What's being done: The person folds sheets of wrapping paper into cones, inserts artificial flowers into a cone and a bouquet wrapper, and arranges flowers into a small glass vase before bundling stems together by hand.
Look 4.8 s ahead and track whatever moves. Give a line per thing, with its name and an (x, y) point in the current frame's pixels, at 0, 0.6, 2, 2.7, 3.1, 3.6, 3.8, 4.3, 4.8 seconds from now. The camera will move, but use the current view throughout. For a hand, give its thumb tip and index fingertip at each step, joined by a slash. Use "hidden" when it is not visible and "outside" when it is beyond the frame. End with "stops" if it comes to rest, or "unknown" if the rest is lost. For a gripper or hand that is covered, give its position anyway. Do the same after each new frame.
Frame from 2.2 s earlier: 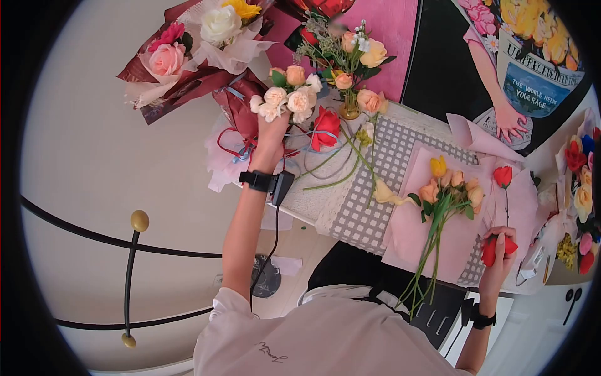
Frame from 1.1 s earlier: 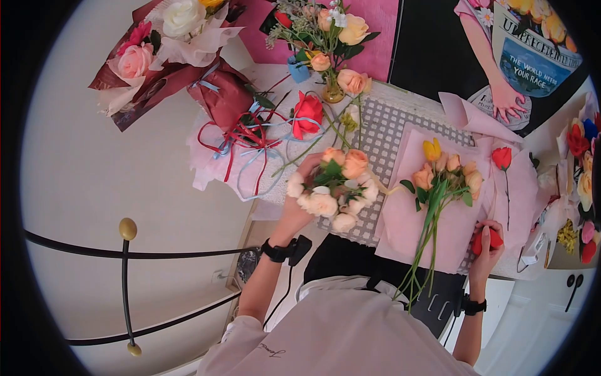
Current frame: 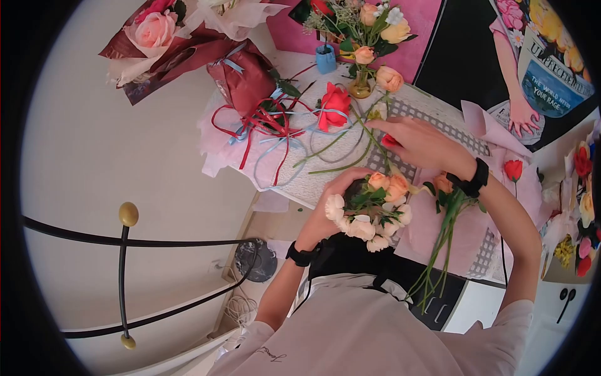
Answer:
small glass vase with peach and cream flowers: (368, 207) (370, 207) (367, 211) (367, 211) (367, 209) (367, 209) (368, 210) (368, 211) (347, 182)
red rose head: (390, 142) (398, 140) (295, 128) (304, 123) (301, 141) (290, 125) (300, 131) (374, 127) (523, 225)
dark red ribbon: (259, 125) (259, 125) (259, 125) (265, 116) (263, 122) (257, 121) (259, 122) (298, 124) (298, 124)
small pale yellow-green flower stem: (373, 117) (389, 110) stops
left hand: (374, 215)/(372, 175) (374, 213)/(373, 177) (373, 218)/(369, 179) (372, 219)/(370, 179) (372, 217)/(371, 177) (373, 218)/(368, 180) (371, 218)/(370, 178) (372, 219)/(371, 178) (341, 197)/(332, 168)
right hand: (389, 142)/(377, 128) (403, 142)/(391, 122) (315, 125)/(291, 119) (320, 119)/(310, 114) (312, 138)/(298, 135) (302, 120)/(279, 114) (316, 126)/(298, 121) (376, 126)/(349, 114) (516, 211)/(515, 202)

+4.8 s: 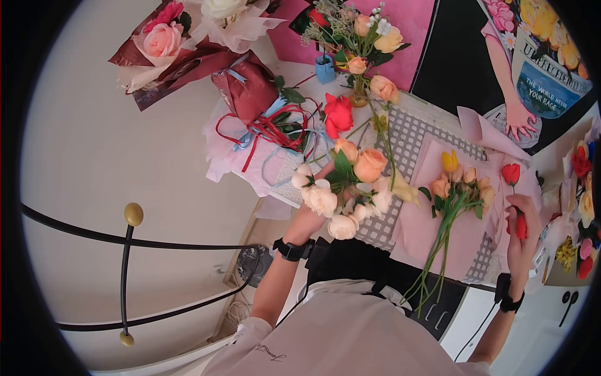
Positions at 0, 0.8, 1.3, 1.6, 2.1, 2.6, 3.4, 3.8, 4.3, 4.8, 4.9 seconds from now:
small glass vase with peach and cream flowers: (344, 188) (290, 77) (286, 56) (294, 58) (297, 60) (299, 60) (302, 61) (298, 66) stops
red rose head: (518, 227) (500, 253) stops
left hand: (338, 202)/(330, 175) (297, 83)/(292, 72) (292, 59)/(283, 50) (299, 61)/(291, 55) (308, 72)/(302, 61) (308, 75)/(275, 59) (294, 72)/(268, 54) (305, 88)/(278, 61) (399, 228)/(405, 218) (401, 215)/(402, 212) (401, 215)/(403, 211)
right hand: (511, 213)/(509, 204) (501, 240)/(498, 238) (500, 241)/(497, 240) (502, 240)/(498, 238) (501, 240)/(498, 239) (501, 240)/(498, 239) (501, 240)/(497, 240) (501, 240)/(498, 239) (498, 241)/(501, 239) (503, 249)/(502, 239) (504, 250)/(502, 239)

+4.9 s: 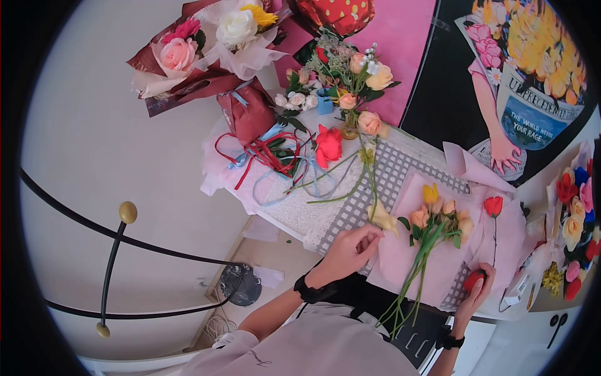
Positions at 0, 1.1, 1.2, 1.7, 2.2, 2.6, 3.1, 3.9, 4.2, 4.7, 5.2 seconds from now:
red rose head: (474, 280) (474, 271) (473, 269) (465, 276) (443, 293) (436, 281) (463, 285) (468, 293) (465, 292) (457, 292) (438, 282)
left hand: (379, 241)/(380, 238) (374, 240)/(376, 236) (373, 239)/(376, 236) (400, 268)/(405, 250) (435, 302)/(444, 274) (434, 291)/(440, 271) (457, 298)/(471, 277) (456, 307)/(474, 281) (456, 313)/(469, 288) (451, 316)/(458, 291) (438, 300)/(438, 285)
right hand: (481, 277)/(481, 267) (483, 266)/(481, 255) (485, 265)/(480, 253) (472, 277)/(481, 260) (435, 303)/(458, 286) (432, 296)/(449, 278) (452, 299)/(469, 280) (453, 304)/(476, 284) (453, 301)/(477, 285) (451, 298)/(470, 285) (433, 298)/(452, 282)

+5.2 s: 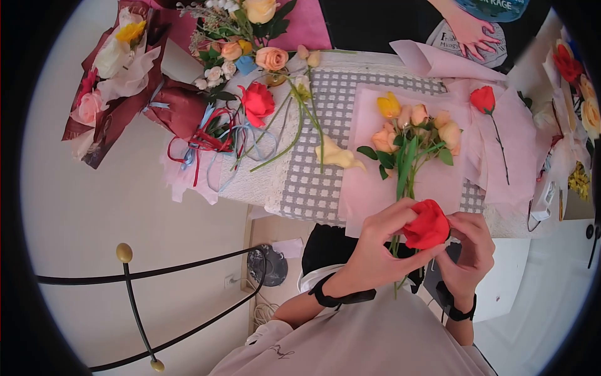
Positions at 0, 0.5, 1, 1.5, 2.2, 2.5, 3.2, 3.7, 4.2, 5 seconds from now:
red rose head: (425, 225) (414, 212) (424, 215) (414, 208) (374, 205) (219, 113) (245, 77) (237, 88) stops
left hand: (433, 248)/(427, 228) (402, 204)/(430, 207) (415, 200)/(439, 215) (416, 208)/(429, 207) (380, 226)/(369, 203) (231, 123)/(220, 116) (236, 85)/(227, 77) (263, 120)/(255, 94) (257, 118)/(241, 83) (214, 78)/(199, 57)
right hand: (428, 245)/(448, 220) (423, 240)/(439, 225) (433, 237)/(451, 224) (427, 235)/(444, 224) (427, 221)/(429, 217) (483, 200)/(481, 196) stops

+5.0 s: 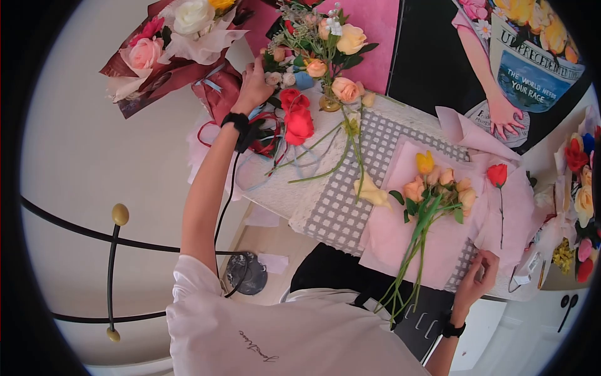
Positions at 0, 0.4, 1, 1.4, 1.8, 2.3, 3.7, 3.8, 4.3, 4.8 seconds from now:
small glass vase with peach and cream flowers: (278, 69) (279, 66) (275, 66) (257, 75) (279, 122) (434, 209) (416, 192) (413, 191) (414, 189) (441, 179)
left hand: (272, 81)/(264, 55) (279, 80)/(269, 52) (275, 70)/(261, 49) (258, 80)/(238, 62) (281, 128)/(265, 92) (434, 220)/(428, 154) (420, 193)/(420, 148) (416, 191)/(417, 148) (411, 194)/(418, 143) (427, 210)/(409, 114)
right hand: (482, 258)/(481, 254) (481, 257)/(481, 254) (480, 258)/(481, 254) (483, 257)/(482, 254) (498, 268)/(499, 263) (432, 262)/(476, 207) (412, 234)/(439, 199) (411, 232)/(437, 197) (410, 227)/(438, 177) (436, 212)/(446, 173)

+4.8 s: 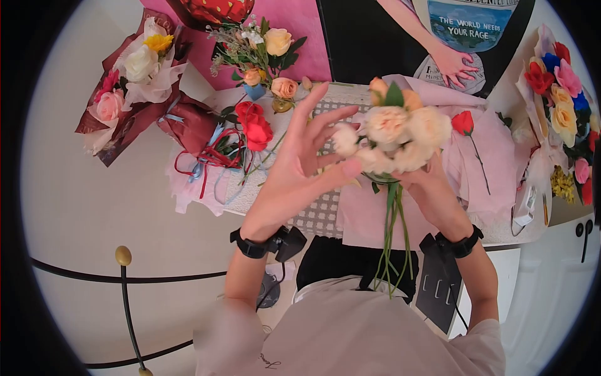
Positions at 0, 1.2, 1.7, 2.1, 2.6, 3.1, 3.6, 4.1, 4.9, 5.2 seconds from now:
small glass vase with peach and cream flowers: (391, 141) (335, 187) (346, 189) (349, 192) (355, 194) (356, 197) (359, 192) (361, 190) (367, 187) (367, 188)
left hand: (365, 170)/(329, 90) (336, 197)/(318, 153) (348, 202)/(330, 156) (346, 204)/(337, 162) (345, 201)/(339, 164) (348, 197)/(338, 162) (357, 195)/(345, 159) (359, 197)/(348, 160) (355, 194)/(350, 159) (354, 192)/(348, 156)
right hand: (390, 172)/(394, 133) (350, 183)/(325, 132) (356, 204)/(348, 163) (359, 202)/(358, 164) (354, 192)/(356, 172) (354, 185)/(360, 172) (357, 177)/(359, 163) (360, 176)/(353, 162) (367, 185)/(375, 165) (368, 175)/(372, 155)

